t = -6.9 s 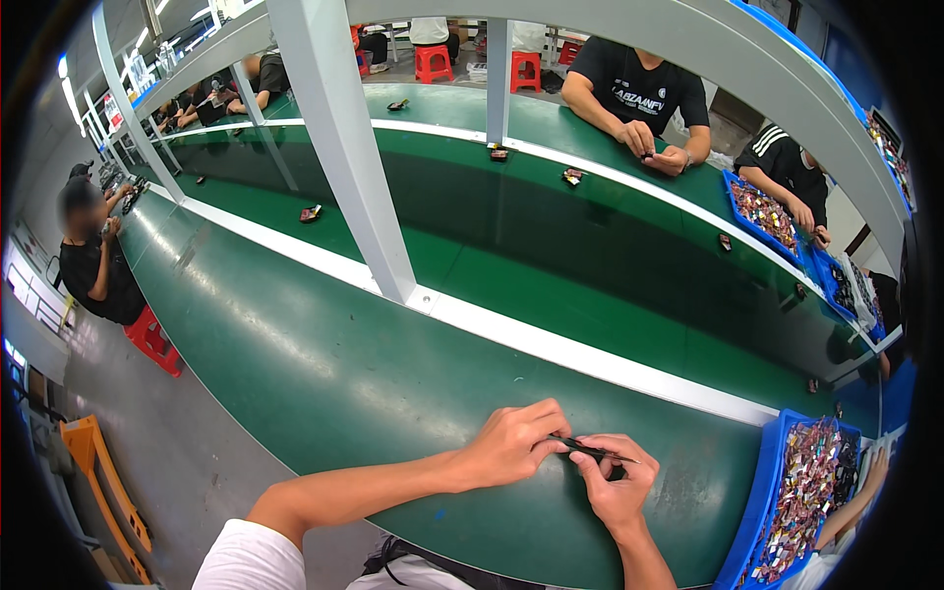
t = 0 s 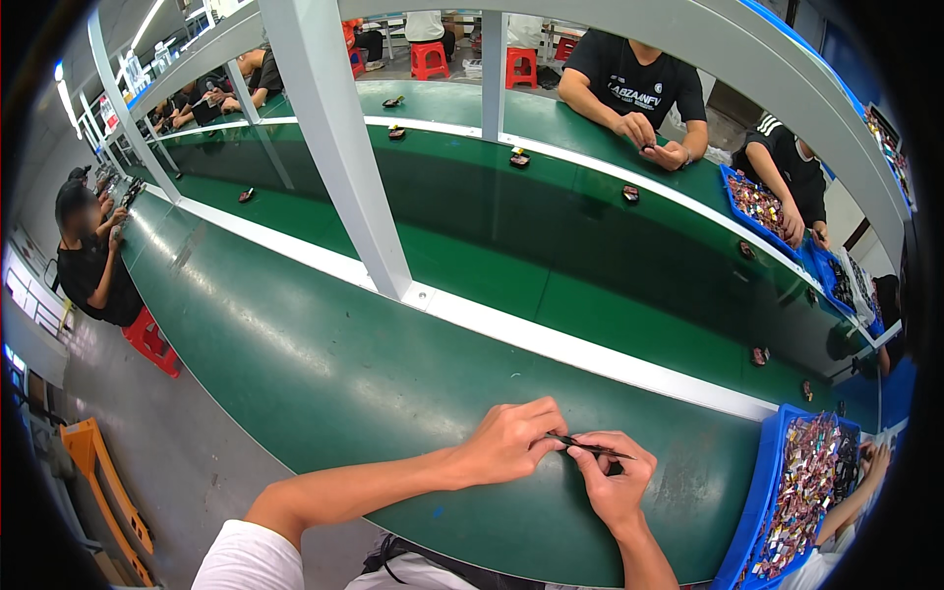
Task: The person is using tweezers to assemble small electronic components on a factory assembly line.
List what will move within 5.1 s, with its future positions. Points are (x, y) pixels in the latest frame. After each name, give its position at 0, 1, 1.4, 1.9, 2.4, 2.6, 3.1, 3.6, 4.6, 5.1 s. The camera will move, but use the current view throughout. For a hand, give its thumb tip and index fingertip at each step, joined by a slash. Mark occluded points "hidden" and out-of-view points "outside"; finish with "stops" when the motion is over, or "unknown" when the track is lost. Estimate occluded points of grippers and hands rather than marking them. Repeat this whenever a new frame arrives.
black tweezers: (593, 448) (594, 451) (591, 452) (590, 435) (584, 428) (578, 428) (580, 428) (575, 435) (613, 439) (612, 439)
small black electronic module with battery: (760, 355) (760, 355) (760, 355) (760, 355) (760, 355) (760, 355) (732, 346) (716, 374) (564, 439) (562, 438)
left hand: (557, 443)/(556, 435) (559, 441)/(561, 431) (559, 441)/(560, 431) (540, 407)/(545, 410) (646, 320)/(644, 324) (694, 313)/(684, 318) (708, 328)/(691, 322) (650, 340)/(638, 346) (548, 429)/(546, 429) (548, 427)/(548, 427)
right hand: (574, 446)/(581, 438) (574, 448)/(584, 441) (574, 448)/(583, 442) (573, 434)/(582, 425) (564, 428)/(576, 418) (559, 432)/(571, 420) (559, 433)/(569, 418) (556, 436)/(566, 422) (586, 447)/(597, 436) (584, 448)/(595, 437)

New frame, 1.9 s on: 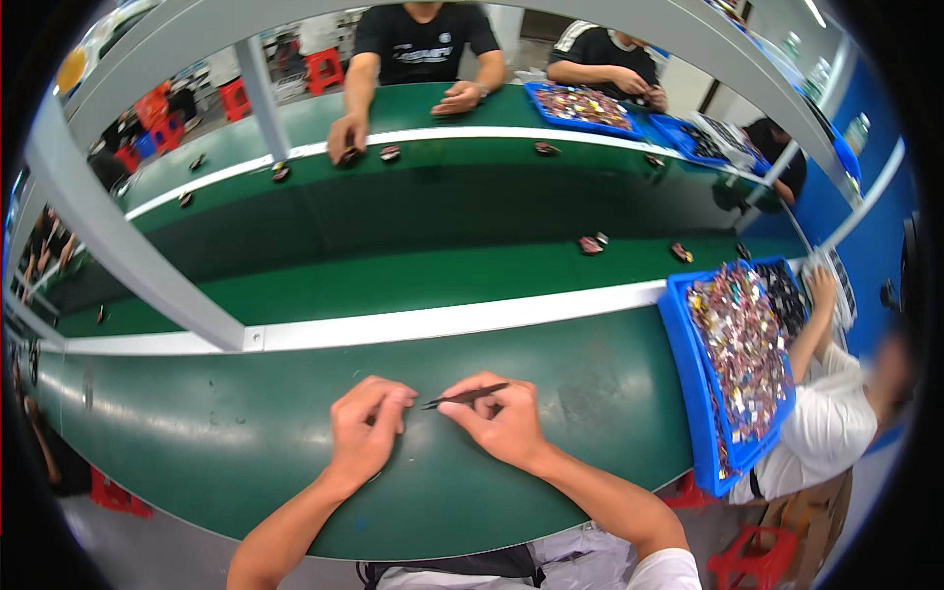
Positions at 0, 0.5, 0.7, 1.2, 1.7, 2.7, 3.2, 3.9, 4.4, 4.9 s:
black tweezers: (466, 395) (456, 391) (449, 394) (452, 394) (450, 402) (486, 391) (486, 391) (485, 393) (487, 399) (495, 416)
small black electronic module with battery: (592, 243) (592, 243) (592, 243) (581, 248) (523, 293) (414, 416) stops
left hand: (401, 391)/(409, 391) (472, 263)/(475, 267) (532, 233)/(526, 242) (560, 239)/(540, 242) (477, 282)/(472, 292) (419, 407)/(420, 408) (418, 407)/(421, 406) (419, 407)/(422, 406) (419, 400)/(432, 396) (421, 405)/(434, 393)
right hand: (449, 402)/(452, 390) (434, 400)/(442, 386) (430, 406)/(437, 390) (432, 407)/(436, 389) (431, 411)/(434, 394) (465, 409)/(470, 395) (464, 411)/(469, 397) (463, 412)/(467, 398) (462, 415)/(469, 402) (462, 424)/(475, 414)

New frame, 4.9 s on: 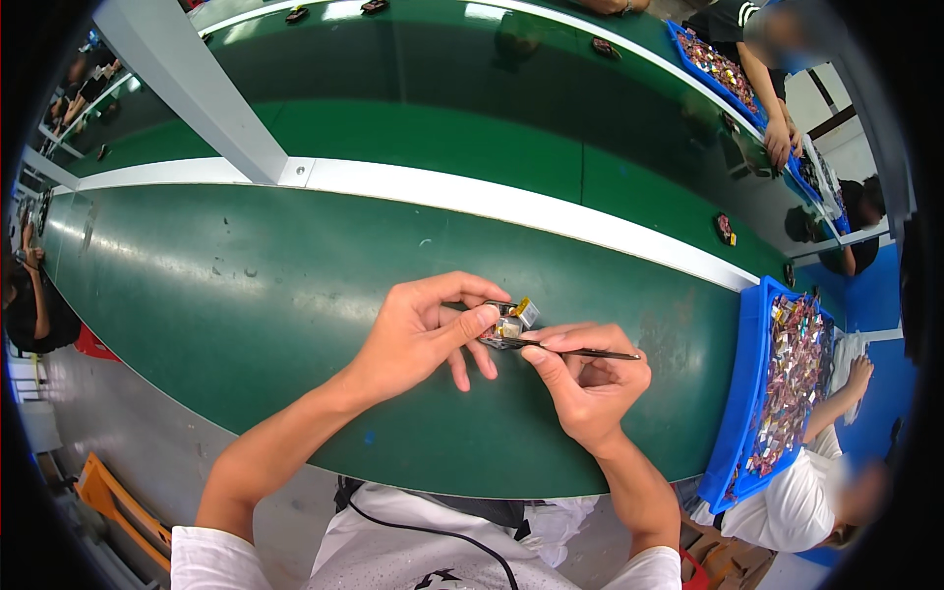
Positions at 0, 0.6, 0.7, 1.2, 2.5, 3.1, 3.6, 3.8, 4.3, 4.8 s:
black tweezers: (575, 351) (567, 360) (567, 361) (562, 355) (529, 379) (523, 382) (512, 383) (515, 377) (559, 337) (524, 329)
small black electronic module with battery: (507, 323) (507, 324) (506, 324) (503, 320) (492, 328) (490, 326) (486, 327) (491, 331) (490, 214) (402, 108)
left hand: (490, 310)/(505, 298) (488, 306)/(506, 295) (488, 305)/(504, 294) (486, 306)/(499, 292) (486, 313)/(490, 304) (488, 329)/(489, 311) (482, 330)/(483, 313) (484, 329)/(487, 312) (478, 207)/(476, 195) (508, 102)/(502, 97)
right hand: (531, 348)/(552, 342) (526, 350)/(544, 350) (524, 351)/(542, 351) (523, 349)/(542, 342) (508, 364)/(509, 362) (502, 363)/(501, 367) (499, 365)/(495, 368) (501, 362)/(500, 366) (524, 328)/(540, 323) (505, 325)/(520, 321)

